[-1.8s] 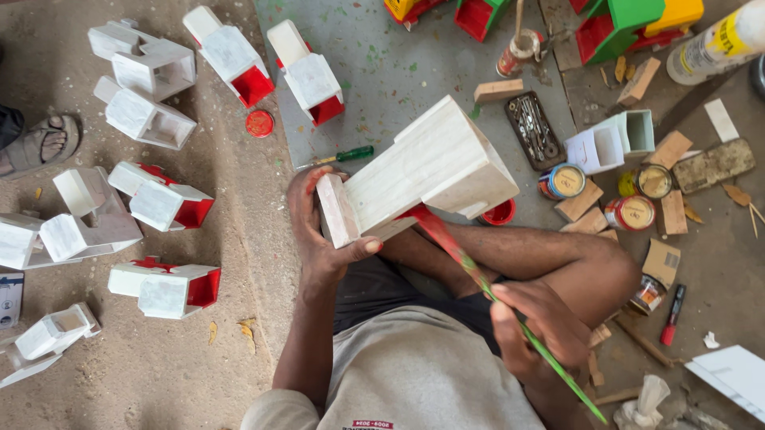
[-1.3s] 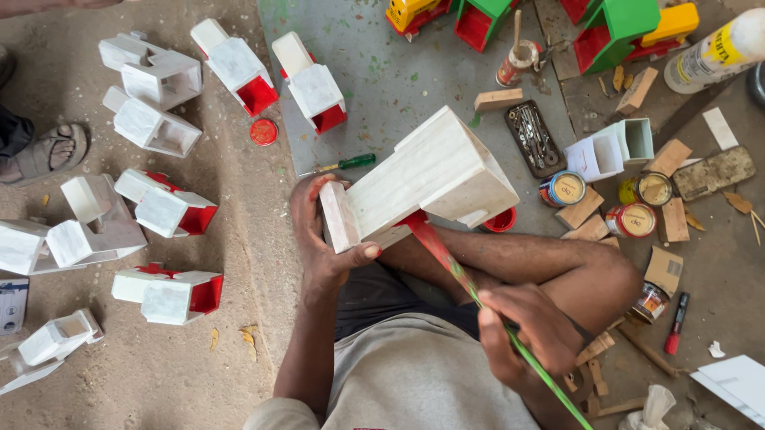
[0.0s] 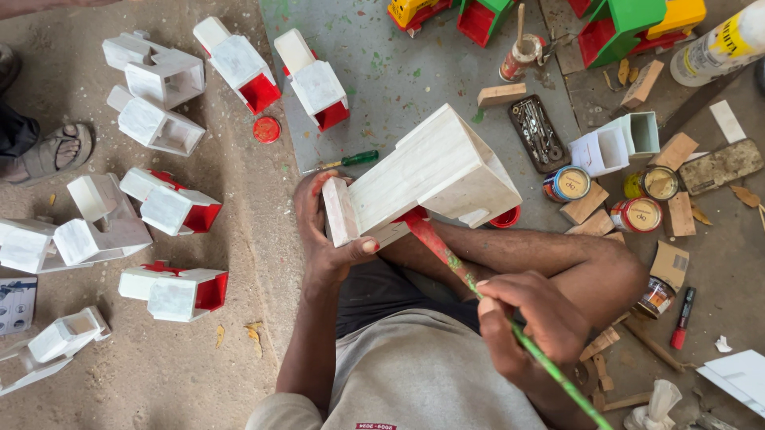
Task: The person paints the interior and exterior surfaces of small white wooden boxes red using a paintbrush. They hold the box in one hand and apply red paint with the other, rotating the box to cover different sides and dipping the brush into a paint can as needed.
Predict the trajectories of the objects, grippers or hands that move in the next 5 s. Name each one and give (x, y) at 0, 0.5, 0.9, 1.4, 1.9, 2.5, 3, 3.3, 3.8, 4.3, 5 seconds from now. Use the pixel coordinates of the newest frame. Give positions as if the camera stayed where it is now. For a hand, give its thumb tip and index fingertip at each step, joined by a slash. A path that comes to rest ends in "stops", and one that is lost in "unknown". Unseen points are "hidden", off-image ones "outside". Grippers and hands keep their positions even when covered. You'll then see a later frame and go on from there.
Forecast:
white wooden toy truck body with red interior: (423, 179) (425, 179) (423, 168) (431, 168) (454, 190) (465, 181) (487, 123) (467, 122) (445, 119) (431, 112) (425, 108)
green-handled paintbrush with red tip: (496, 308) (502, 305) (527, 321) (607, 229) (617, 183) (628, 166) (567, 47) (501, 60) (464, 48) (440, 47) (528, 76)
left hand: (376, 246)/(323, 173) (372, 244)/(332, 171) (361, 230)/(330, 167) (357, 213)/(355, 174) (377, 208)/(397, 181) (396, 181)/(406, 147) (330, 218)/(338, 186) (299, 225)/(292, 217) (345, 233)/(311, 224) (348, 232)/(309, 225) (342, 232)/(300, 223)
right hand: (484, 288)/(485, 274) (487, 290)/(483, 274) (558, 352)/(563, 334) (606, 291)/(605, 260) (542, 254)/(580, 211) (495, 228)/(586, 197) (525, 136)/(543, 83) (498, 130)/(486, 83) (467, 109)/(450, 65) (440, 97)/(425, 56) (492, 126)/(517, 107)

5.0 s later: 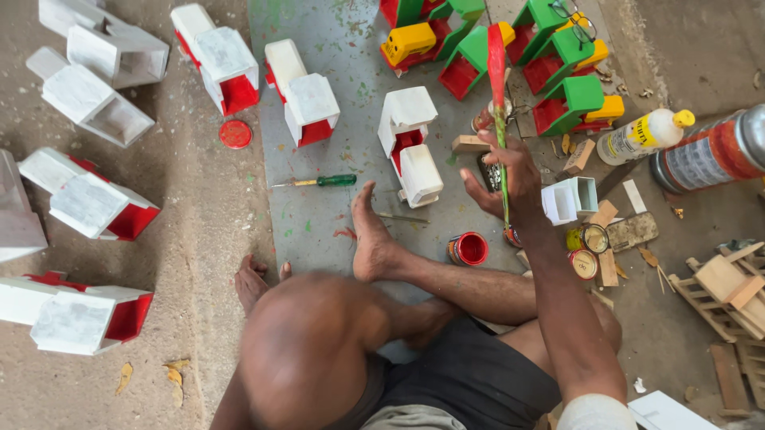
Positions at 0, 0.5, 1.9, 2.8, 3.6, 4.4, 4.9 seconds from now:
white wooden toy truck body with red interior: (409, 143) (409, 143) (409, 143) (409, 143) (400, 146) (572, 160) (549, 230)
green-handled paintbrush with red tip: (501, 131) (520, 177) (562, 214) (561, 211) (522, 243) (537, 250) (566, 271)
thin yellow-green stick brush: (403, 217) (403, 217) (390, 220) (295, 234) stops
left hand: (295, 259)/(248, 245) (289, 193)/(255, 160) (374, 216)/(372, 215) (362, 168)/(367, 105) (384, 139)/(395, 84) (425, 149)/(464, 38) (423, 229)/(459, 151)
right hand: (463, 171)/(491, 156) (500, 217)/(509, 206) (570, 276)/(580, 235) (573, 257)/(576, 223) (538, 262)/(531, 243) (548, 262)/(545, 245) (587, 292)/(580, 280)

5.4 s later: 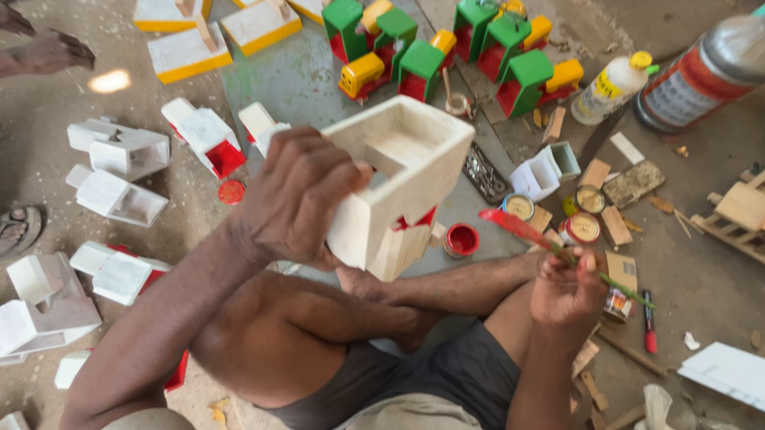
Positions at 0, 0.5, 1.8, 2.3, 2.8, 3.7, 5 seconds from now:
white wooden toy truck body with red interior: (392, 185) (391, 174) (357, 181) (357, 183) (357, 182) (357, 187) (401, 234)
green-handled paintbrush with red tip: (564, 254) (550, 259) (526, 273) (509, 274) (529, 275) (585, 291) (543, 284)
left hand: (371, 229)/(359, 166) (373, 197)/(325, 134) (340, 191)/(287, 157) (340, 193)/(288, 157) (341, 191)/(286, 157) (337, 194)/(286, 159) (371, 223)/(345, 168)
right hand: (592, 264)/(579, 256) (577, 271)/(563, 259) (504, 263)/(508, 262) (486, 263)/(488, 262) (507, 265)/(510, 262) (566, 278)/(569, 273) (549, 292)/(541, 278)

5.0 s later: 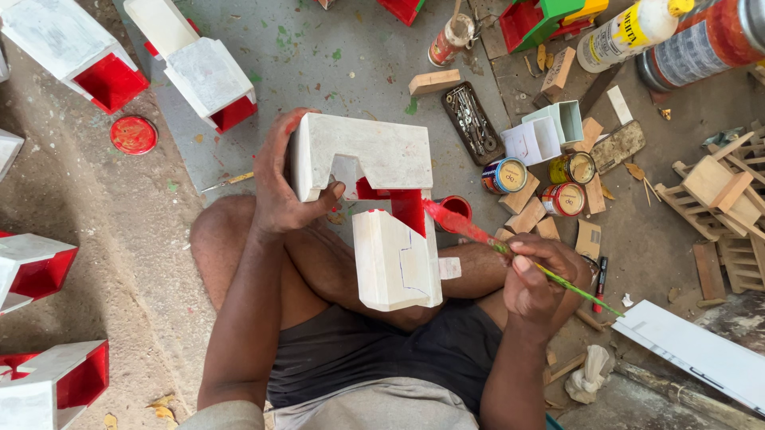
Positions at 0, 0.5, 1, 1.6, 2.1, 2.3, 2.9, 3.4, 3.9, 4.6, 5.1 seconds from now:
green-handled paintbrush with red tip: (520, 257) (521, 257) (527, 259) (533, 250) (540, 242) (539, 246) (535, 246) (537, 253) (540, 254) (541, 254) (541, 261)
left hand: (340, 185)/(307, 111) (340, 187)/(309, 113) (344, 191)/(313, 116) (344, 194)/(318, 119) (347, 191)/(318, 118) (347, 194)/(322, 120) (345, 193)/(321, 121) (345, 195)/(320, 122) (345, 197)/(322, 124) stops
right hand: (524, 265)/(518, 250) (521, 267)/(519, 250) (513, 263)/(514, 248) (520, 254)/(517, 239) (526, 247)/(525, 231) (530, 253)/(526, 236) (526, 254)/(523, 237) (524, 260)/(515, 244) stops

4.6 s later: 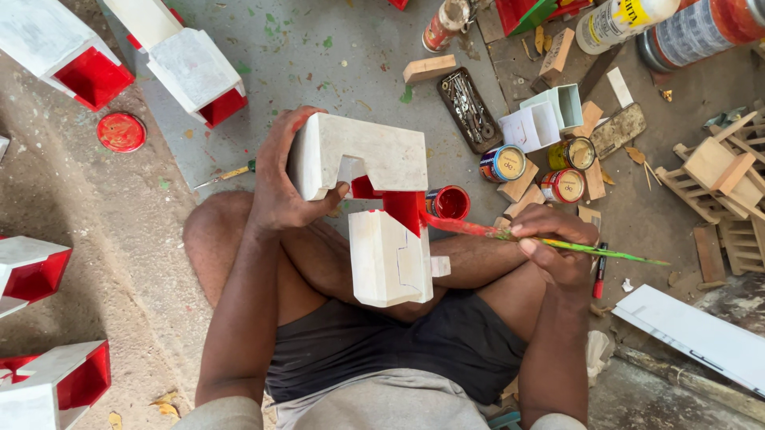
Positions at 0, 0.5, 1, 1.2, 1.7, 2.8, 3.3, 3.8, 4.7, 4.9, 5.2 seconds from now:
green-handled paintbrush with red tip: (540, 241) (541, 249) (509, 246) (518, 249) (517, 262) (511, 248) (542, 247) (544, 269) (546, 261) (551, 260) (554, 261)
right hand: (528, 250)/(521, 236) (525, 252)/(520, 233) (479, 242)/(477, 227) (483, 237)/(480, 223) (476, 245)/(476, 230) (475, 233)/(473, 221) (530, 245)/(526, 229) (533, 270)/(526, 255) (531, 262)/(524, 248) stops

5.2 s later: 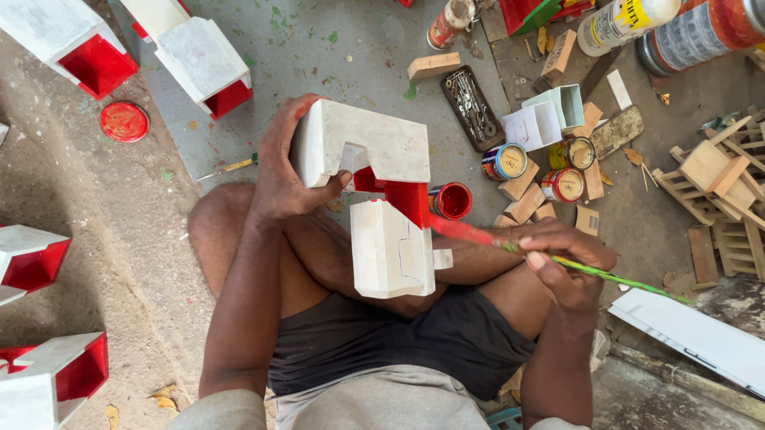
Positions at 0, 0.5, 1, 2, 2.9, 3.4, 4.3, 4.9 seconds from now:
white wooden toy truck body with red interior: (374, 189) (371, 188) (347, 171) (346, 172) (347, 171) (354, 173) stops
green-handled paintbrush with red tip: (553, 258) (556, 280) (544, 237) (519, 220) (566, 237) (554, 302) (537, 308) (519, 298)
left hand: (348, 175)/(323, 102) (346, 175)/(319, 100) (324, 162)/(285, 97) (322, 164)/(284, 99) (322, 162)/(283, 94) (328, 163)/(292, 95) stops
right hand: (533, 257)/(528, 243) (531, 275)/(525, 261) (523, 227)/(525, 219) (496, 213)/(495, 209) (548, 228)/(548, 221) (559, 309)/(554, 297) (524, 307)/(523, 291) (502, 290)/(506, 278)

